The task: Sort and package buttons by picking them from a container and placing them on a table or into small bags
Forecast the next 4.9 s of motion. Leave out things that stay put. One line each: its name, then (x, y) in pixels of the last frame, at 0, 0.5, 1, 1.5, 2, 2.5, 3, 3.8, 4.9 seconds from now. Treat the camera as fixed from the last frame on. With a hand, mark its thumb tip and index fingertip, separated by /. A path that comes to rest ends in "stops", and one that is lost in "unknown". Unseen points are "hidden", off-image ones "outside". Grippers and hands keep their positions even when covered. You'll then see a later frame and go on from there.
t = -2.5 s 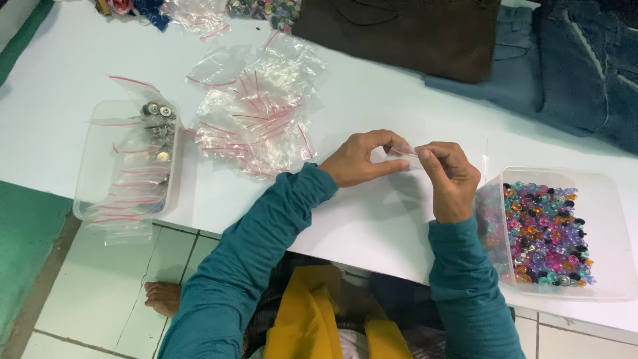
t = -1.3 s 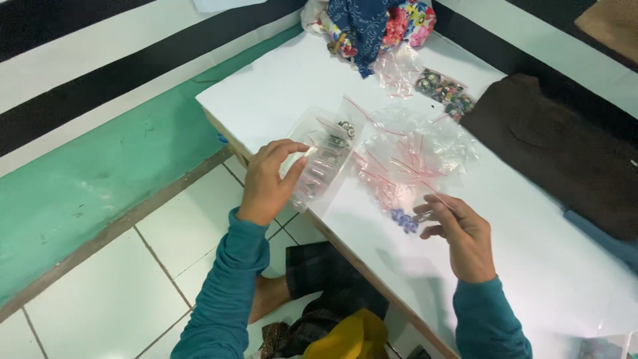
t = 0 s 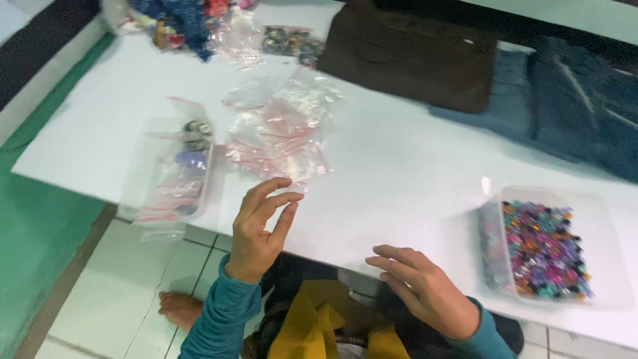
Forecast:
left hand: (291, 205)/(298, 195) (516, 254)/(534, 226) (501, 236)/(515, 203) (498, 229)/(510, 207) (508, 249)/(525, 209) (510, 265)/(528, 213) (522, 221)/(548, 203) (525, 226)/(558, 211) (551, 217)/(583, 199)
right hand: (385, 278)/(367, 260) (603, 280)/(601, 248) (552, 240)/(556, 209) (550, 277)/(546, 222) (599, 250)/(580, 215) (590, 266)/(561, 229) (561, 251)/(555, 205) (584, 258)/(568, 206) (577, 230)/(574, 211)

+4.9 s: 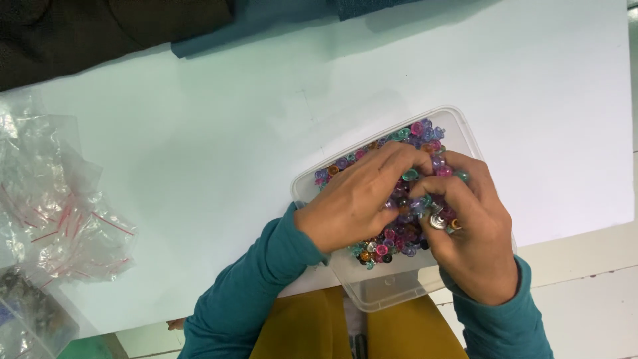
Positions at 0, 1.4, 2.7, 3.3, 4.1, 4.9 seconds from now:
round metal button: hidden hidden hidden hidden (401, 171) (327, 236)
left hand: (392, 208)/(425, 176) (355, 219)/(349, 225) (199, 241)/(200, 229) (356, 192)/(360, 192) (369, 193)/(354, 190) (274, 295)/(266, 293)
right hand: (432, 210)/(420, 190) (390, 203)/(391, 201) (241, 236)/(237, 229) (391, 192)/(396, 182) (406, 186)/(402, 180) (318, 279)/(312, 273)

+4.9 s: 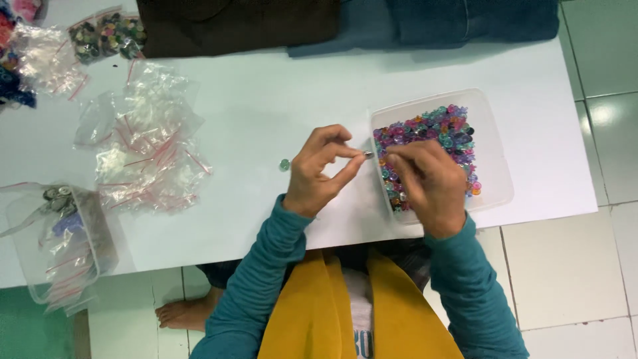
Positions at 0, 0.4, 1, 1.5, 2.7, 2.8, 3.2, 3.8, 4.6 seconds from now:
round metal button: (368, 155) (286, 184) (294, 183) stops
round metal button: (387, 154) (305, 181) (300, 176) stops
round metal button: hidden hidden hidden hidden (416, 146) (417, 144) (419, 136) (422, 127) (419, 127)
left hand: (362, 159)/(360, 153) (275, 186)/(272, 186) (380, 198)/(384, 188) (400, 173)/(405, 171) (414, 146)/(411, 144) (414, 143)/(414, 141) (416, 139)/(416, 136) (419, 130)/(424, 126) (414, 131)/(420, 128)
right hand: (392, 153)/(389, 148) (307, 181)/(304, 178) (434, 189)/(434, 172) (440, 172)/(434, 150) (435, 167)/(430, 146) (434, 168)/(430, 142) (427, 177)/(414, 164) (450, 148)/(432, 130) (457, 160)/(433, 156)

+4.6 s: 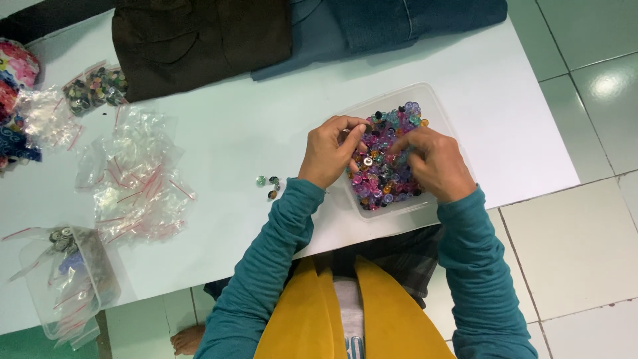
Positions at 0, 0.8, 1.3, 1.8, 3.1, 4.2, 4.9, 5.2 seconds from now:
round metal button: (366, 124) (368, 127) (369, 129) (381, 149) (379, 154) (261, 206) (268, 192) (268, 192)
round metal button: hidden hidden hidden (386, 150) (380, 153) (274, 203) (274, 194) (274, 191)
left hand: (361, 128)/(368, 124) (362, 133)/(368, 126) (364, 133)/(369, 124) (377, 150)/(378, 143) (374, 159)/(375, 156) (257, 210)/(252, 209) (310, 180)/(316, 171) (379, 186)/(376, 157)
right hand: (415, 150)/(390, 149) (399, 161)/(392, 157) (399, 165)/(391, 158) (386, 151)/(389, 147) (381, 157)/(376, 139) (282, 201)/(274, 200) (365, 184)/(345, 175) (418, 186)/(412, 158)

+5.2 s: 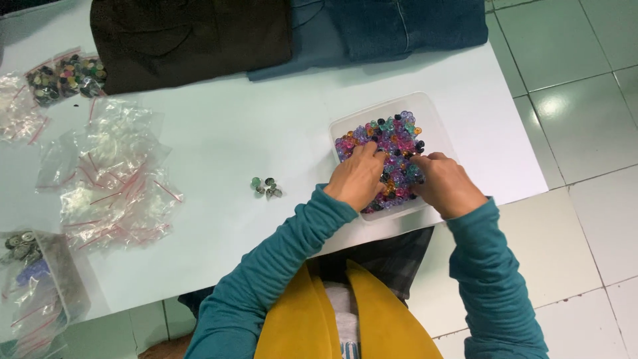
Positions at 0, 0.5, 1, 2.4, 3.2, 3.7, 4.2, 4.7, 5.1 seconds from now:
round metal button: hidden hidden hidden (395, 154) (393, 152) (390, 147) (387, 140) stops
left hand: (381, 189)/(379, 161) (384, 143)/(392, 120) (382, 146)/(392, 132) (395, 160)/(392, 154) (390, 153)/(389, 147) (388, 151)/(388, 145) (386, 146)/(387, 138) stops
right hand: (417, 190)/(411, 162) (430, 139)/(412, 126) (407, 166)/(399, 163) (401, 155)/(397, 149) (398, 160)/(391, 151) (415, 175)/(395, 170) (412, 159)/(384, 148) (422, 172)/(394, 169) (399, 168)/(372, 163)

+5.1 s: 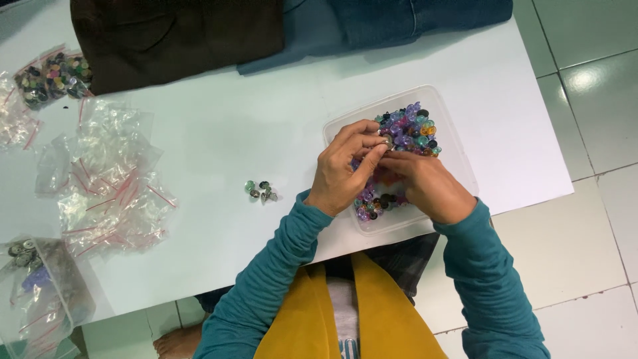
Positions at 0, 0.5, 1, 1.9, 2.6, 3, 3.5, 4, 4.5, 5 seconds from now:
round metal button: (387, 143) (388, 143) (387, 144) (388, 143) (387, 143) (383, 141) (381, 140) (374, 141) stops
left hand: (384, 148)/(386, 138) (383, 146)/(387, 137) (383, 146)/(386, 135) (381, 148)/(384, 138) (380, 148)/(383, 136) (380, 144)/(383, 135) (379, 142)/(381, 133) (366, 145)/(373, 137) stops
right hand: (402, 171)/(374, 165) (411, 160)/(398, 151) (384, 206)/(382, 203) (402, 188)/(398, 196) (403, 186)/(387, 174) (389, 197)/(382, 194) (376, 194)/(372, 186) (402, 177)/(382, 166) (398, 198)/(381, 196) (405, 183)/(398, 173)

